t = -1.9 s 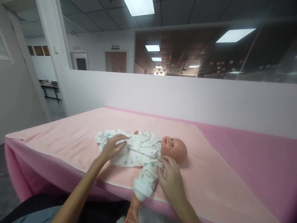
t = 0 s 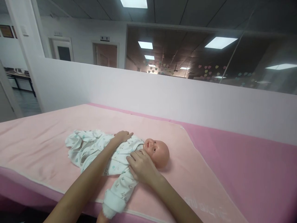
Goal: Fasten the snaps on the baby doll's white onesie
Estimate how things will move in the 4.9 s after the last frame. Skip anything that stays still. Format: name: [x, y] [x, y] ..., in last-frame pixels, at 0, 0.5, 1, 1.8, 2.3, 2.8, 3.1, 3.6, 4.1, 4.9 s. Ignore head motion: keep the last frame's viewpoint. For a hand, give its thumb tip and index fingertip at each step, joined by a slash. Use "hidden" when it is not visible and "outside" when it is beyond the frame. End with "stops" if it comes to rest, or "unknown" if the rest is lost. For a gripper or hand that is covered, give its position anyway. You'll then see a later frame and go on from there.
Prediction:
right hand: [132, 164]/[131, 164] [137, 148]/[135, 149] [161, 138]/[157, 141] [163, 141]/[157, 144] [166, 140]/[163, 140] [166, 141]/[165, 142] [168, 141]/[165, 142] [168, 141]/[167, 142] [169, 140]/[170, 137] [164, 140]/[160, 142]

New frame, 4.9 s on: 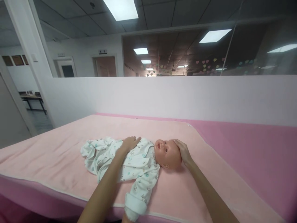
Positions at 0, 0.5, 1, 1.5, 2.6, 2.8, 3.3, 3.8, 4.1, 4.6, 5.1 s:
white patterned baby onesie: [131, 161] [131, 159] [132, 159] [132, 159] [131, 159] [124, 160] [124, 160] [124, 160] [129, 161] stops
left hand: [141, 137]/[137, 143] [141, 136]/[137, 142] [141, 136]/[137, 141] [141, 136]/[137, 141] [139, 135]/[139, 136] [137, 137]/[138, 124] [174, 146]/[180, 142] [148, 137]/[149, 130] [148, 151]/[150, 147] [141, 139]/[142, 138] [138, 136]/[140, 135]
right hand: [174, 139]/[171, 142] [174, 140]/[171, 141] [174, 140]/[170, 139] [175, 139]/[170, 139] [173, 139]/[169, 140] [173, 139]/[169, 141] [173, 139]/[169, 142] [173, 140]/[169, 142] [173, 140]/[169, 142] [149, 149]/[149, 152] [146, 142]/[146, 143]

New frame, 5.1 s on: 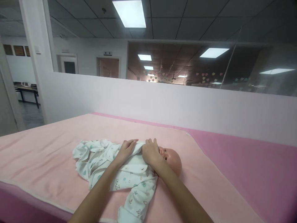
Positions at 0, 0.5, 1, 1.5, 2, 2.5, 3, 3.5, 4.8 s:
thermometer with blue end: hidden [163, 132] [165, 129] [138, 133] [139, 134] [169, 183] [162, 191] [162, 185] [162, 185]
left hand: [136, 141]/[138, 140] [144, 152]/[143, 155] [144, 155]/[145, 157] [131, 137]/[133, 139] [128, 135]/[131, 134] [145, 153]/[147, 152] [146, 157]/[147, 156] [143, 156]/[147, 149] [141, 160]/[145, 154]
right hand: [145, 149]/[144, 150] [175, 122]/[179, 133] [172, 122]/[178, 132] [151, 127]/[151, 137] [148, 128]/[150, 139] [183, 184]/[187, 206] [166, 202]/[168, 219] [144, 159]/[140, 161] [145, 159]/[141, 157]

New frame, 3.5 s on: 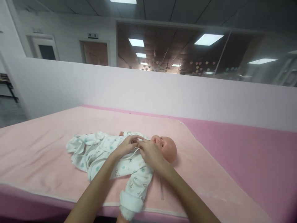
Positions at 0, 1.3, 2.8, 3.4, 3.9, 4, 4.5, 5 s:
left hand: [140, 144]/[144, 138] [139, 149]/[142, 143] [139, 146]/[143, 143] [135, 134]/[137, 132] [122, 154]/[127, 150] [123, 154]/[128, 150] [125, 151]/[127, 149] [122, 151]/[125, 150]
right hand: [142, 147]/[138, 150] [143, 147]/[139, 145] [143, 148]/[139, 145] [135, 153]/[126, 148] [131, 150]/[130, 148] stops

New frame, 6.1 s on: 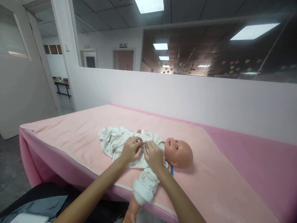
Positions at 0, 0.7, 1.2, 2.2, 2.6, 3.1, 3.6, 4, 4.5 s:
left hand: [140, 146]/[144, 145] [139, 149]/[144, 144] [135, 169]/[137, 151] [122, 188]/[127, 176] [122, 187]/[127, 176] [122, 187]/[127, 176] [115, 180]/[120, 182] [43, 78]/[44, 87] [103, 184]/[102, 202]

